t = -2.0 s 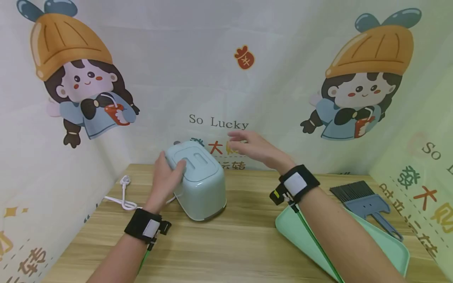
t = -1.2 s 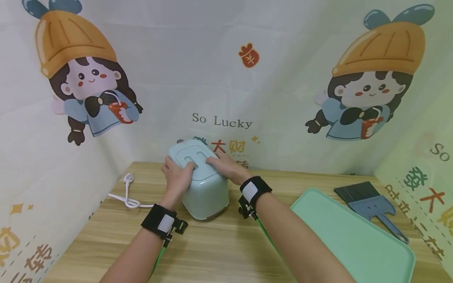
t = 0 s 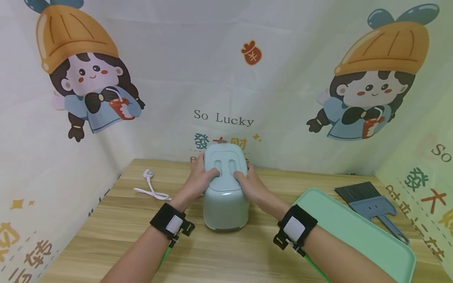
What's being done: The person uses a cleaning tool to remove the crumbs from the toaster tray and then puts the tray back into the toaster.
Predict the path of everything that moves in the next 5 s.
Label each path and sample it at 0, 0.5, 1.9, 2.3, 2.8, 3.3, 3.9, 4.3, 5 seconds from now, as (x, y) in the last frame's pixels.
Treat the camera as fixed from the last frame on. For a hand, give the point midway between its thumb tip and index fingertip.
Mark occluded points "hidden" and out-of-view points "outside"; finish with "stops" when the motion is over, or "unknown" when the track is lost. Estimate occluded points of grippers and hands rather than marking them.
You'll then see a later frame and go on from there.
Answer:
mint green toaster: (226, 187) (235, 190) (240, 190) stops
left hand: (209, 159) (220, 159) (222, 157) (221, 160) (225, 163) stops
right hand: (235, 165) (244, 169) (257, 179) (256, 210) (248, 223) (242, 221) stops

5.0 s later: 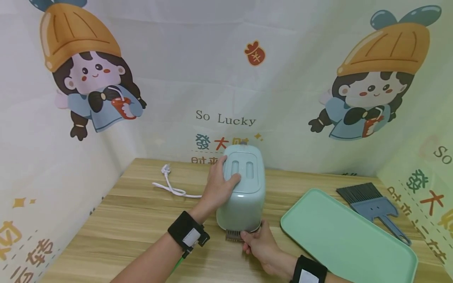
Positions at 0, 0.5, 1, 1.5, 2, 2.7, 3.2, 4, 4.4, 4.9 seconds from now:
metal crumb tray: (236, 235) (236, 235) (239, 236) (239, 237) (239, 241) (239, 246) (240, 249) (240, 254) (243, 256) (261, 252)
right hand: (241, 221) (242, 221) (239, 228) (239, 232) (237, 237) (238, 248) (239, 252) (241, 266) (246, 272) unknown

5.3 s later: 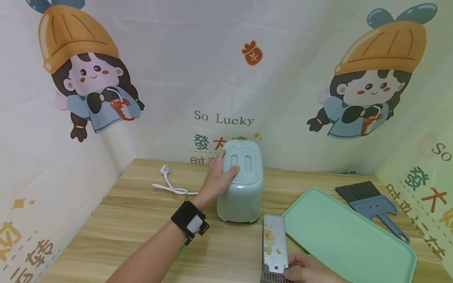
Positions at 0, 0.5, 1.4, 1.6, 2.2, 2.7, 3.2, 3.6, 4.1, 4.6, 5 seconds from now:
metal crumb tray: (275, 247) (291, 215) (290, 202) (288, 203) (283, 205) (282, 206) stops
green plastic tray: (348, 238) (348, 238) (348, 238) (348, 238) (348, 238) (348, 238) (348, 238) (348, 238) (348, 240) (328, 229) (315, 218)
left hand: (225, 156) (224, 155) (229, 217) (251, 223) (267, 217) (265, 216) (262, 216) stops
right hand: (273, 261) (285, 229) (283, 214) (282, 215) (277, 217) (289, 210) (345, 211) (367, 219) (363, 224) (347, 222) (337, 219)

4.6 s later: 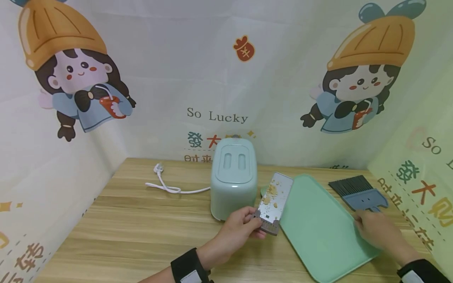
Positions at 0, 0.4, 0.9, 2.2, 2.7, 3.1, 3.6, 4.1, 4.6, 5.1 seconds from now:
metal crumb tray: (274, 202) (273, 203) (273, 203) (274, 205) (275, 205) (273, 206) (273, 206) (273, 207) (279, 211) (276, 222)
green plastic tray: (321, 226) (308, 215) (297, 208) (297, 212) stops
blue hand brush: (363, 198) (363, 198) (363, 198) (363, 198) (365, 202) (364, 200) (366, 195) (374, 191) (343, 185) (304, 197)
right hand: (341, 218) (330, 215) (322, 214) unknown

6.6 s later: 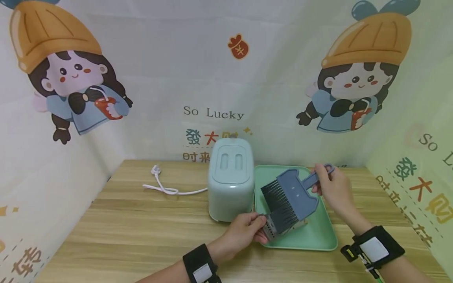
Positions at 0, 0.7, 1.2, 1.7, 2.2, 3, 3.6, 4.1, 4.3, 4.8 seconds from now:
blue hand brush: (294, 197) (295, 199) (288, 194) (297, 192) (305, 197) (309, 201) (295, 200) (318, 199) (319, 186) (321, 191)
right hand: (304, 166) (305, 173) (305, 172) (312, 171) (313, 170) (315, 171) (307, 168) (327, 171) (331, 166) (332, 169)

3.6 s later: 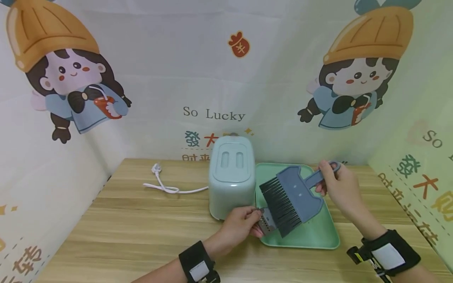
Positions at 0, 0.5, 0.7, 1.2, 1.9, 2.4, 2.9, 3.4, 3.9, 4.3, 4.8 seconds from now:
metal crumb tray: (270, 220) (278, 216) (278, 216) (277, 215) (277, 214) (276, 213) (275, 212) stops
blue hand brush: (297, 197) (320, 195) (321, 183) (323, 188) (323, 175) (319, 177) (318, 187) (311, 195) (327, 184) (313, 176) (322, 173)
right hand: (309, 165) (328, 167) (332, 162) (333, 165) (334, 157) (331, 159) (332, 166) (328, 170) (340, 164) (327, 159) (334, 158)

